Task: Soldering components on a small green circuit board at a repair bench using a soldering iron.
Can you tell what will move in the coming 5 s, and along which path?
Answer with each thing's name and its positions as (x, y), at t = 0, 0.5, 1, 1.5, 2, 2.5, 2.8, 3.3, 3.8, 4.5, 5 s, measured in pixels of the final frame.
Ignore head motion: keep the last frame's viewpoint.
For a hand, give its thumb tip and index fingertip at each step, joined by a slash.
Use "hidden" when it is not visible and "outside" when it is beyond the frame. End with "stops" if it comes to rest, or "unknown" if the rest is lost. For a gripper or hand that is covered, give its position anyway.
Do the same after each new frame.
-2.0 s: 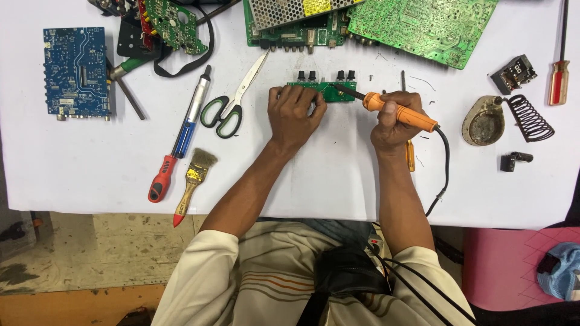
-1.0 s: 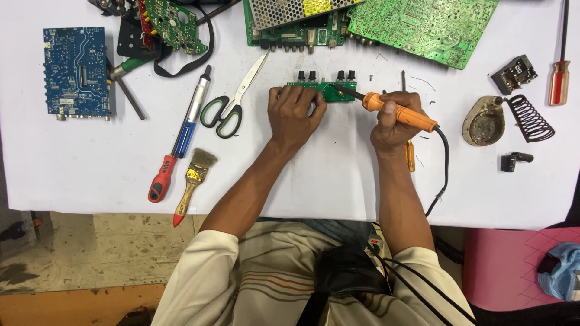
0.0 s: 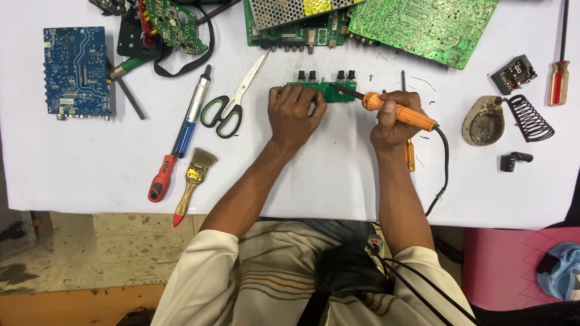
orange soldering iron: (391, 108) (390, 109) (391, 109) (390, 109) (392, 109) (392, 108) (392, 108) (391, 108) (391, 108) (390, 108) (409, 105)
right hand: (391, 99)/(383, 96) (390, 101)/(382, 98) (391, 99)/(384, 96) (391, 100)/(382, 98) (391, 100)/(384, 97) (392, 99)/(383, 97) (392, 99)/(384, 96) (391, 100)/(384, 97) (392, 99)/(384, 96) (391, 99)/(384, 96) (414, 98)/(405, 95)

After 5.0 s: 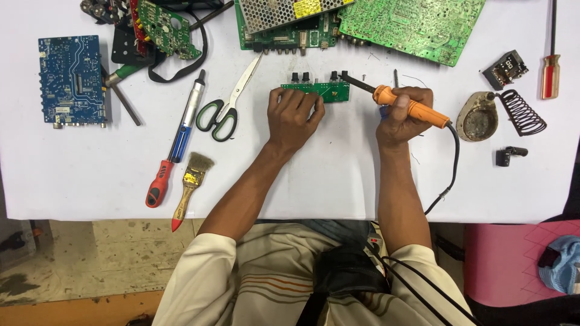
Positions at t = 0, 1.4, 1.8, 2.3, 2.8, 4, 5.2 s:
orange soldering iron: (401, 103) (414, 101) (411, 102) stops
left hand: (318, 97)/(317, 101) (332, 98)/(329, 104) stops
right hand: (406, 96)/(398, 93) (419, 94)/(410, 93) (413, 93)/(404, 96) stops

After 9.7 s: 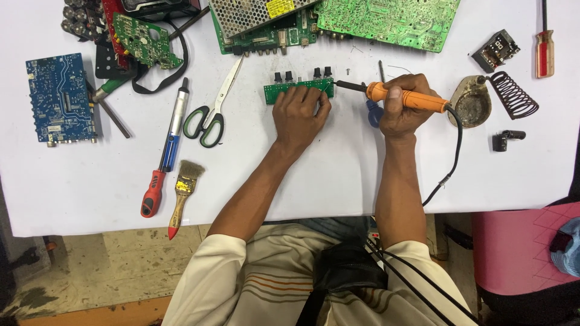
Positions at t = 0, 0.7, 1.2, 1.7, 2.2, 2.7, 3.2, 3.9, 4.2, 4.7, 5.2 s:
left hand: (320, 94)/(318, 101) (321, 94)/(318, 101) (320, 94)/(318, 100) (322, 94)/(318, 100) (322, 94)/(318, 100) (321, 93)/(318, 101) (319, 94)/(316, 102) (313, 94)/(309, 101) (312, 95)/(310, 102) (312, 88)/(314, 82) (306, 91)/(311, 85)
right hand: (396, 87)/(389, 90) (397, 84)/(389, 87) (396, 84)/(389, 86) (397, 84)/(390, 87) (395, 85)/(388, 87) (396, 84)/(389, 87) (393, 88)/(386, 92) (384, 89)/(379, 94) stops

